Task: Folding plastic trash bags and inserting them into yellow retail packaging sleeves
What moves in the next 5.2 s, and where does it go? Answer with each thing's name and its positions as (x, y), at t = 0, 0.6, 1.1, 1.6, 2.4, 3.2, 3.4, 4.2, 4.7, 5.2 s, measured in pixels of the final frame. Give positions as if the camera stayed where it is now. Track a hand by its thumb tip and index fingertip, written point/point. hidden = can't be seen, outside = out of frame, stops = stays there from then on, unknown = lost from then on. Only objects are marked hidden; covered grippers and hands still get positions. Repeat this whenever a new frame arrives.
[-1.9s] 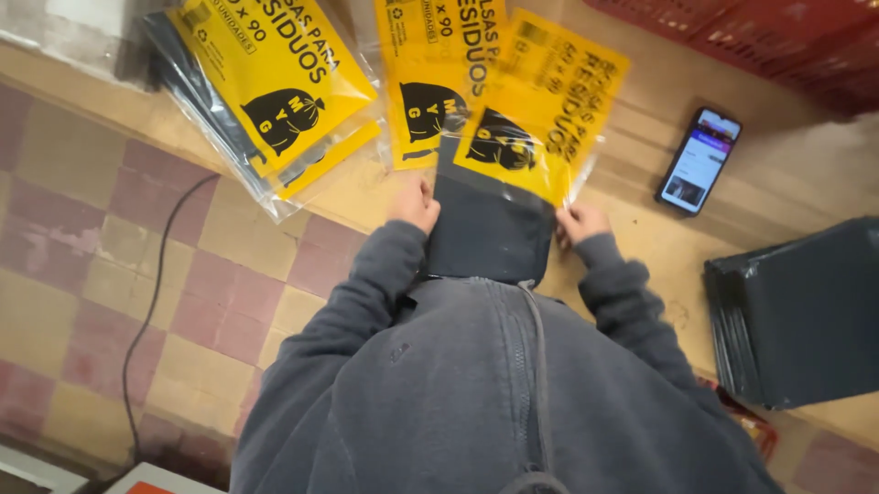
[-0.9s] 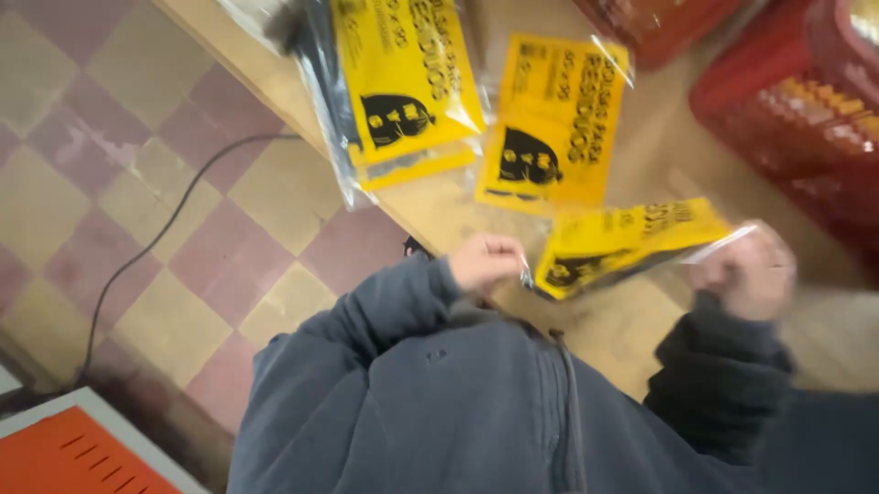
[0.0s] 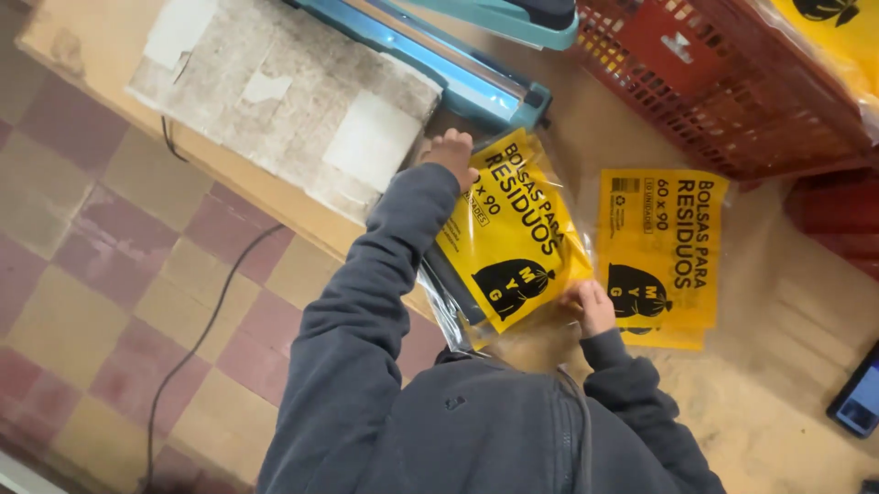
yellow printed packaging sleeve: (511, 233) (500, 274) (499, 283) (529, 294) (499, 268) (479, 268) (490, 265) outside outside hidden
stack of filled yellow packages: (481, 281) (482, 246) (483, 244) (533, 283) (490, 272) (474, 269) (483, 264) outside outside hidden
left hand: (481, 175)/(466, 148) (463, 220)/(462, 201) (475, 245)/(473, 215) (459, 265)/(454, 231) (466, 211)/(447, 182) (471, 221)/(452, 175) (482, 226)/(474, 188) outside outside (668, 320)/(650, 339)
right hand: (580, 282)/(573, 293) (519, 302)/(530, 301) (520, 314)/(532, 304) (623, 326)/(631, 284) (540, 314)/(537, 316) (509, 322)/(508, 327) (504, 313)/(507, 310) outside outside outside

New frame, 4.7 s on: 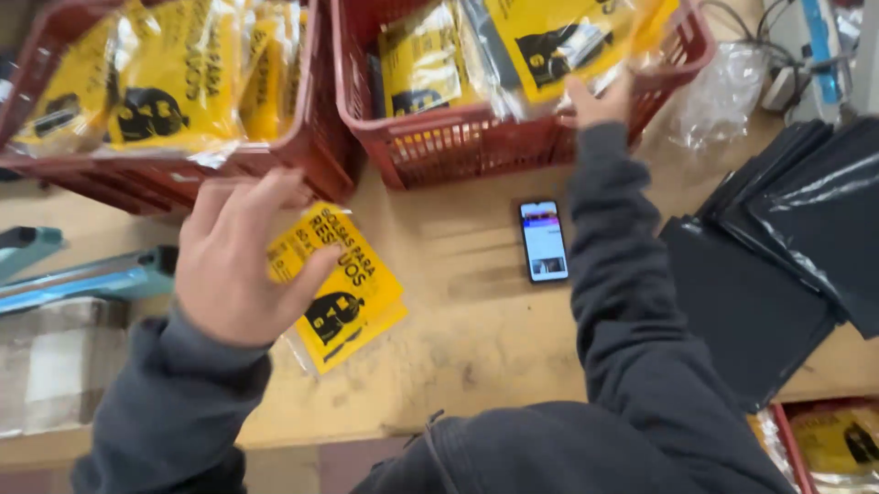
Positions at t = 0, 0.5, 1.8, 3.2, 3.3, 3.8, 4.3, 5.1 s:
yellow printed packaging sleeve: (336, 281) (336, 281) (336, 281) (323, 289) (322, 289) (325, 291) (322, 284) (368, 332)
folded black trash bags: hidden (686, 267) (563, 287) (461, 322) (443, 328) (436, 329) (399, 356) (392, 401)
left hand: (338, 251)/(293, 181) (313, 354)/(305, 383) (397, 361)/(384, 375) (353, 300)/(352, 293) (359, 299)/(357, 297) (372, 304)/(367, 303) (365, 312)/(366, 306) (388, 416)/(364, 392)
right hand: (572, 78)/(592, 71) (661, 320)/(662, 293) (549, 315)/(551, 325) (492, 318)/(492, 307) (474, 325)/(475, 313) (460, 330)/(460, 315) (423, 303)/(431, 301) (434, 363)/(435, 372)

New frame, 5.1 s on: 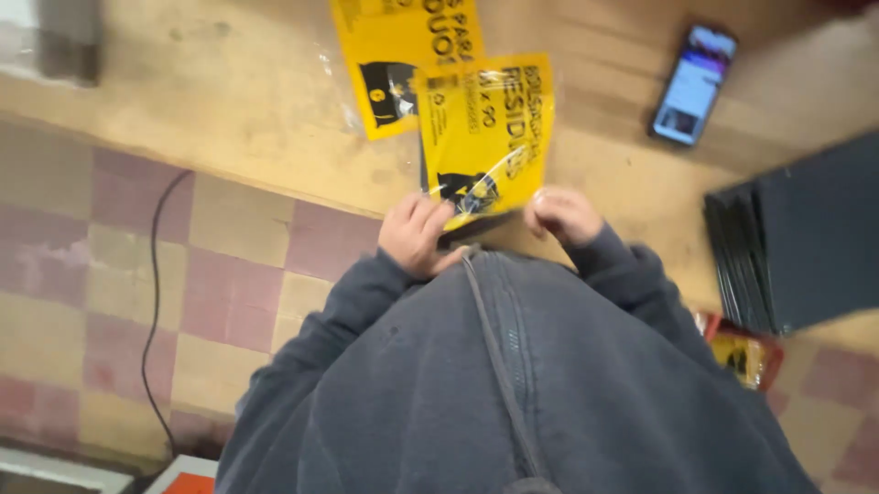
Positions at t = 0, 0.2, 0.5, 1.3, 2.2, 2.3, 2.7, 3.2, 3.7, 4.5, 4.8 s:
yellow printed packaging sleeve: (488, 140) (503, 105) (328, 25) (276, 89) stops
folded black trash bags: (474, 226) (427, 119) (358, 36) hidden hidden hidden hidden hidden hidden hidden hidden
yellow printed packaging sleeve: (396, 58) (396, 58) (396, 58) (454, 78) (438, 77) (439, 77) (452, 74) (437, 66) (456, 63) (548, 139) (461, 110)
folded black trash bags: hidden hidden (852, 237) (596, 201) (588, 197) (585, 189) (518, 196) (495, 196) (497, 192) (477, 114) (467, 144)
left hand: (468, 240)/(454, 205) (477, 171)/(474, 141) (264, 44)/(280, 3) (455, 138)/(446, 121) (493, 126)/(487, 129) (495, 124)/(489, 127) (514, 145)/(501, 116) (468, 139)/(470, 132) (433, 166)/(425, 152) (488, 214)/(462, 156) (383, 148)/(410, 112)
right hand: (536, 208)/(531, 218) (547, 195)/(534, 199) (774, 241)/(805, 220) (562, 241)/(559, 233) (643, 213)/(647, 190) (638, 212)/(644, 191) (562, 211)/(563, 191) (663, 145)/(672, 132) (541, 104)/(550, 103) (534, 194)/(535, 212) (512, 82)/(512, 98)

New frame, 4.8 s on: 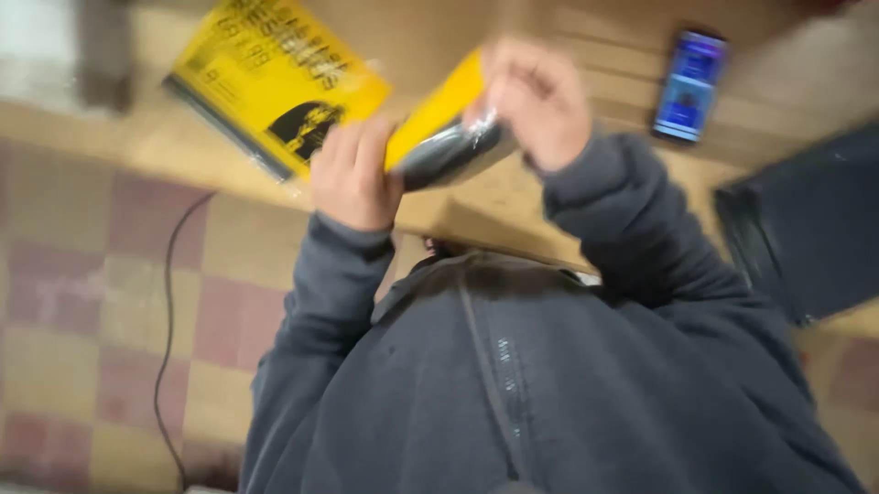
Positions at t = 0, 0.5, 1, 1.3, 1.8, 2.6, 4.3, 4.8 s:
yellow printed packaging sleeve: (275, 85) (259, 28) outside (283, 50) (466, 112) hidden hidden hidden
yellow printed packaging sleeve: (442, 121) (314, 71) (327, 82) (332, 91) (475, 127) outside hidden hidden
folded black trash bags: (450, 154) (254, 115) (267, 98) (265, 107) outside hidden hidden hidden
left hand: (368, 165)/(392, 128) (374, 180)/(338, 150) (337, 161)/(311, 143) (315, 122)/(300, 124) (452, 39)/outside outside (867, 314)/(849, 297) (742, 289)/(752, 271)
right hand: (489, 90)/(490, 107) (443, 58)/(446, 60) (386, 55)/(381, 17) (359, 54)/(372, 26) (523, 153)/(508, 160) (692, 288)/(681, 280) unknown

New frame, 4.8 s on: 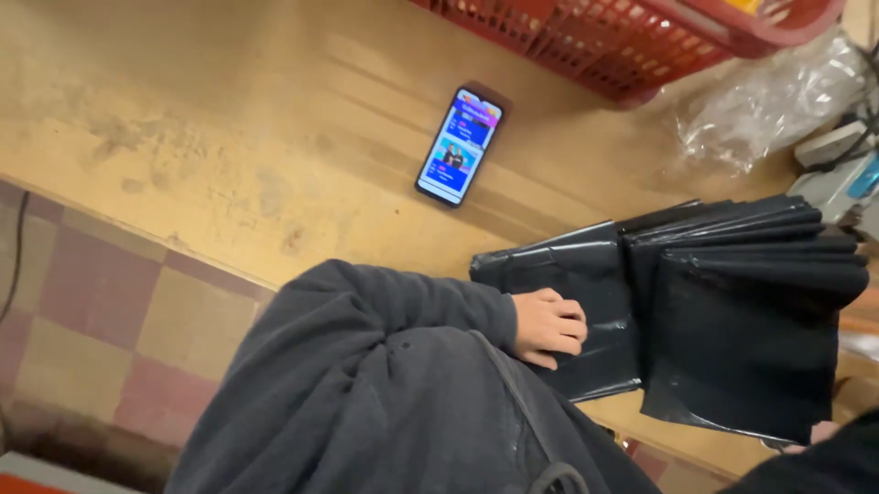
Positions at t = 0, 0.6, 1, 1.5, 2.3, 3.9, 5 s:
wrapped pack of orange sleeves: hidden (513, 291) (366, 262) (359, 255) (343, 250) (372, 271) (374, 263)
left hand: (562, 369)/(572, 348) (406, 202)/(480, 232) (327, 245)/(315, 227) (325, 242)/(309, 218) (307, 261)/(305, 229) (315, 267)/(305, 260) (317, 250)/(321, 250)

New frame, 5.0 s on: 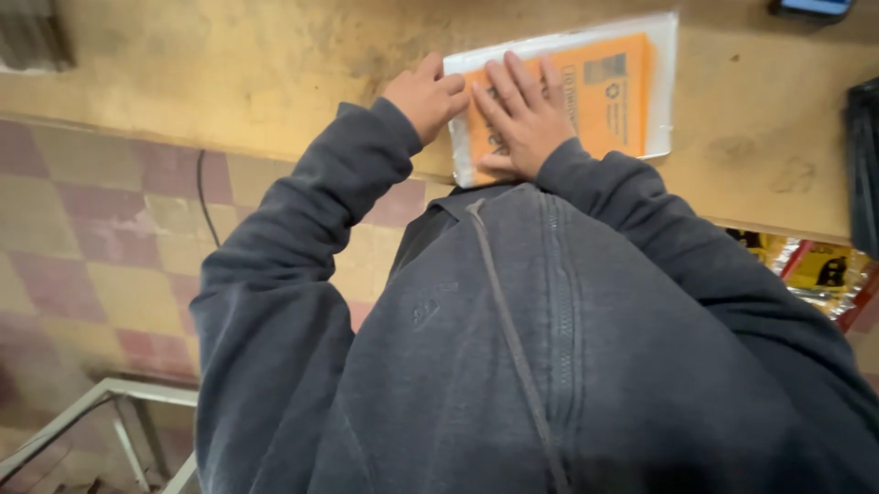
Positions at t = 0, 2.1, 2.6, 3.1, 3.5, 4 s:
wrapped pack of orange sleeves: (566, 99) (577, 118) (579, 128) (580, 139) (572, 138) (598, 133)
left hand: (448, 99)/(453, 98) (475, 107)/(468, 106) unknown
right hand: (471, 167)/(473, 84) (469, 97)/(483, 90) unknown

